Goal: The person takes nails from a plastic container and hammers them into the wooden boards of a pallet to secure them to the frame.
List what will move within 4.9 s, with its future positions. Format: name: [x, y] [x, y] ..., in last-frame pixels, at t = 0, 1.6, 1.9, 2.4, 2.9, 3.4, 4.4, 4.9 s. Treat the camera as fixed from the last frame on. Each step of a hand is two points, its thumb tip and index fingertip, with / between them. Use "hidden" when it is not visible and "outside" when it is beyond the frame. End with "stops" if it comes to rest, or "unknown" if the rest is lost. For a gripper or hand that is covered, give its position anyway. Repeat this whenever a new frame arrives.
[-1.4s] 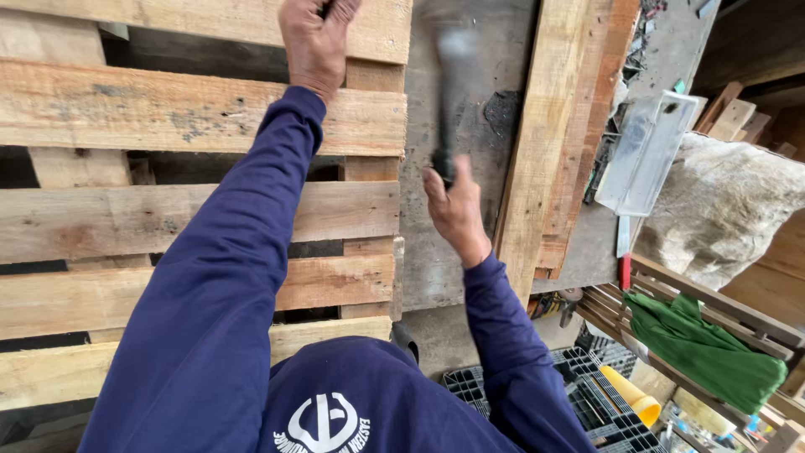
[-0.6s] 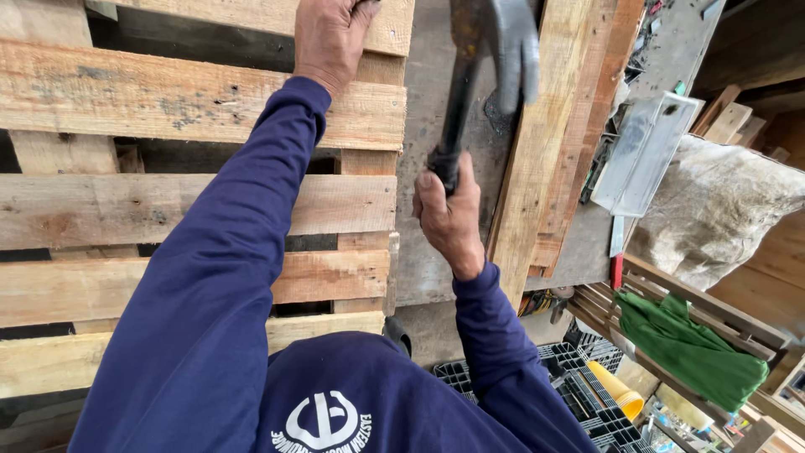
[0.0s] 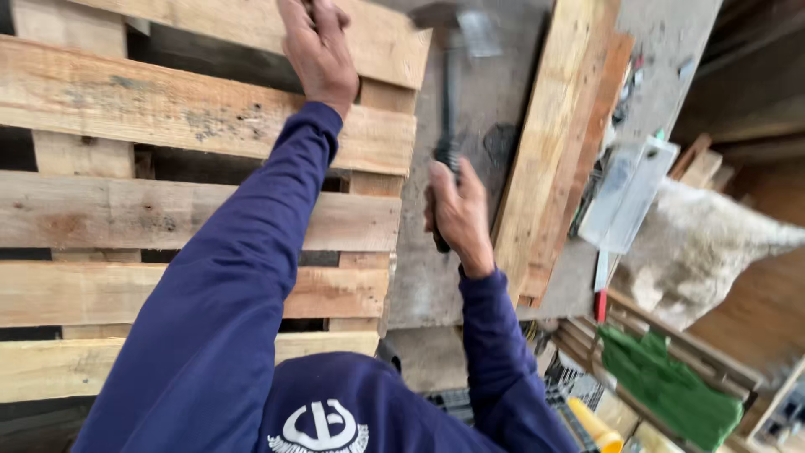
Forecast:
claw hammer with black handle: [449, 101] [426, 254] [454, 237] [429, 229] [423, 231] [445, 228] [461, 240] [455, 243]
bunch of metal nails: [309, 13] [351, 176] [356, 216] hidden hidden hidden hidden hidden
single metal nail: hidden hidden hidden [391, 180] [402, 153] [406, 157] [404, 171] hidden
left hand: outside/[320, 0] [346, 150]/[356, 157] [363, 182]/[373, 181] [390, 165]/[390, 163] [409, 159]/[405, 150] [409, 165]/[405, 155] [329, 104]/[330, 120] [341, 106]/[339, 117]
right hand: [440, 159]/[439, 165] [409, 304]/[409, 305] [422, 288]/[424, 288] [407, 284]/[409, 283] [408, 281]/[412, 284] [420, 288]/[424, 289] [454, 305]/[454, 309] [446, 295]/[447, 297]

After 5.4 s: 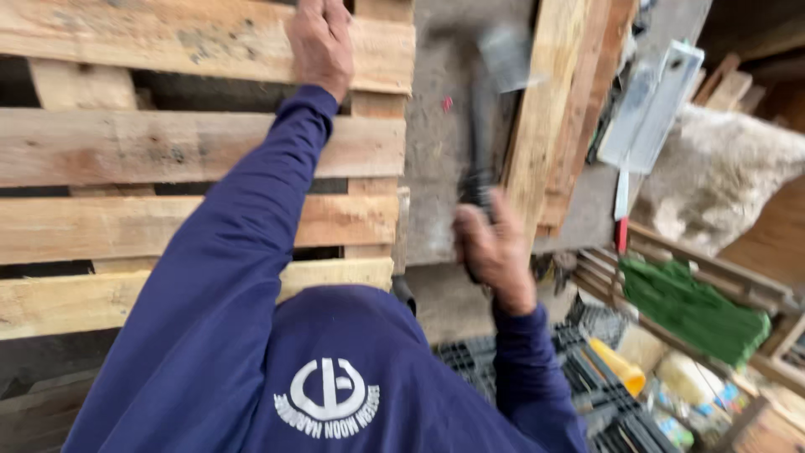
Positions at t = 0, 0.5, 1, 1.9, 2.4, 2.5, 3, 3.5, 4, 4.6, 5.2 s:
claw hammer with black handle: [481, 126] [465, 142] [433, 212] [423, 114] [415, 127] [414, 128] [412, 222] [410, 224] [417, 237] [411, 233] [499, 272]
right hand: [461, 216]/[463, 213] [434, 205]/[437, 208] [414, 270]/[421, 267] [391, 157]/[406, 153] [378, 165]/[393, 164] [379, 165]/[393, 165] [384, 271]/[394, 264] [386, 273]/[388, 271] [396, 280]/[391, 278] [396, 282]/[395, 281] [442, 328]/[432, 305]

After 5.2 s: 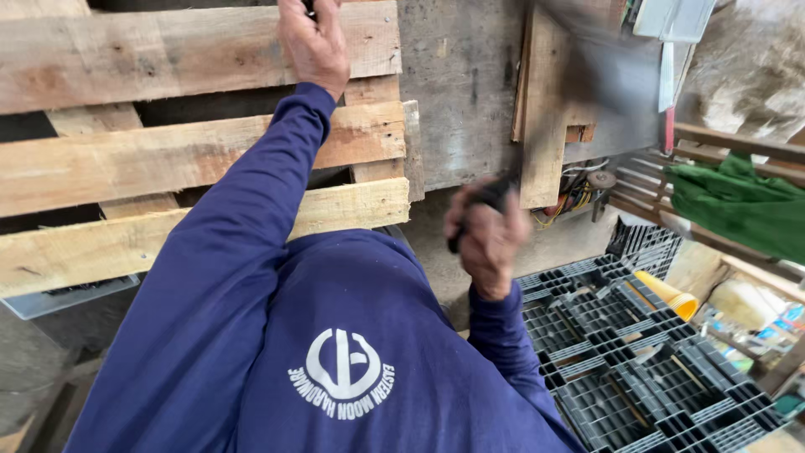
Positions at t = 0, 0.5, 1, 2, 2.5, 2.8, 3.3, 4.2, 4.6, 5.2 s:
claw hammer with black handle: [541, 132] [608, 196] [723, 278] [436, 176] [435, 165] [439, 167] [428, 181] [414, 170] [423, 168] [539, 192]
bunch of metal nails: [309, 9] hidden hidden hidden [371, 156] [375, 154] [369, 156] hidden hidden hidden
left hand: outside/[321, 3] outside outside unknown
right hand: [479, 205]/[465, 193] [582, 235]/[548, 190] [620, 266]/[595, 218] [436, 213]/[438, 220] [434, 204]/[432, 213] [436, 211]/[435, 220] [426, 219]/[427, 230] [413, 214]/[412, 222] [416, 215]/[414, 221] [462, 240]/[453, 232]

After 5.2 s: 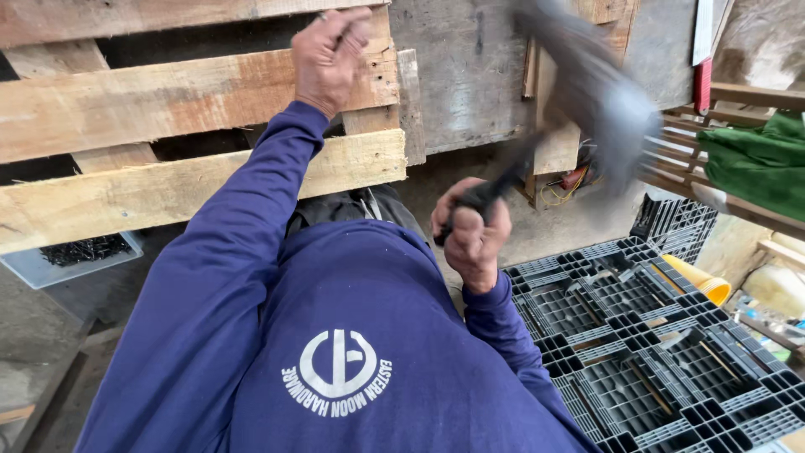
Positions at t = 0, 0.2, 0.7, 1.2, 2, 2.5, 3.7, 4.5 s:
claw hammer with black handle: [535, 145] [429, 136] [454, 108] [483, 95] [433, 132] [443, 132] [433, 186] [414, 196]
bunch of metal nails: hidden hidden hidden hidden [324, 55] [343, 142] [343, 152] hidden
left hand: [365, 31]/[368, 22] [320, 15]/[331, 5] [300, 5]/[315, 22] [301, 4]/[318, 15] [308, 16]/[323, 33] [329, 112]/[346, 116] [333, 113]/[348, 113] [376, 127]/[371, 123]
right hand: [451, 201]/[443, 196] [430, 174]/[431, 180] [446, 167]/[440, 172] [459, 163]/[451, 165] [425, 187]/[425, 193] [443, 186]/[445, 192] [427, 221]/[428, 230] [408, 239]/[411, 246]

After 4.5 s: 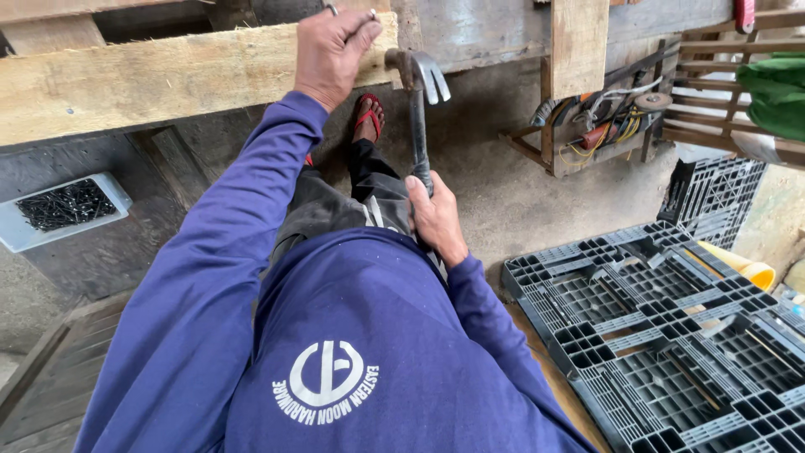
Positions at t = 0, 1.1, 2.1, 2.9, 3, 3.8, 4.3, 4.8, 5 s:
claw hammer with black handle: [418, 128] [575, 195] [664, 290] [418, 95] [416, 103] [386, 105] [408, 103] [423, 85] [412, 8]
bunch of metal nails: hidden hidden hidden [298, 41] [299, 45] [304, 79] [319, 57] [325, 45] [329, 48]
left hand: [378, 26]/[373, 23] outside outside outside [278, 5]/outside [285, 31]/[309, 31] [301, 13]/[321, 19] [306, 7]/[325, 22] outside/[328, 4]
right hand: [408, 179]/[411, 190] [510, 207]/[485, 177] [536, 235]/[508, 182] [413, 144]/[417, 160] [401, 159]/[406, 169] [377, 148]/[374, 164] [398, 154]/[400, 166] [394, 150]/[405, 151] [371, 98]/[387, 89]

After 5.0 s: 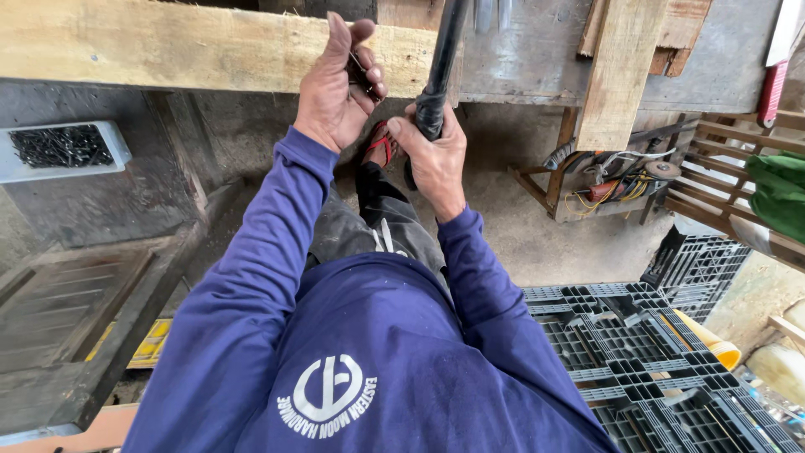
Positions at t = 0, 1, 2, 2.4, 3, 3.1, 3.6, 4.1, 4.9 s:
claw hammer with black handle: [447, 48] [533, 82] [444, 42] [464, 150] [452, 144] [468, 164] [649, 306] [646, 263] [663, 222]
bunch of metal nails: [361, 76] [329, 90] hidden hidden hidden hidden hidden hidden hidden
single metal nail: hidden [430, 130] [410, 110] [395, 60] [398, 53] [404, 59] [414, 72] hidden hidden
left hand: [330, 25]/[367, 33] [287, 45]/[322, 28] [402, 116]/[404, 119] [390, 67]/[390, 69] [399, 61]/[397, 53] [402, 62]/[400, 54] [339, 0]/[344, 16] outside/[324, 3] outside/[336, 3]
right hand: [394, 127]/[411, 120] [452, 141]/[469, 130] [414, 101]/[429, 93] [429, 199]/[437, 198] [431, 197]/[431, 204] [430, 206]/[432, 207] [503, 260]/[499, 229] [502, 237]/[497, 215] [499, 225]/[493, 212]

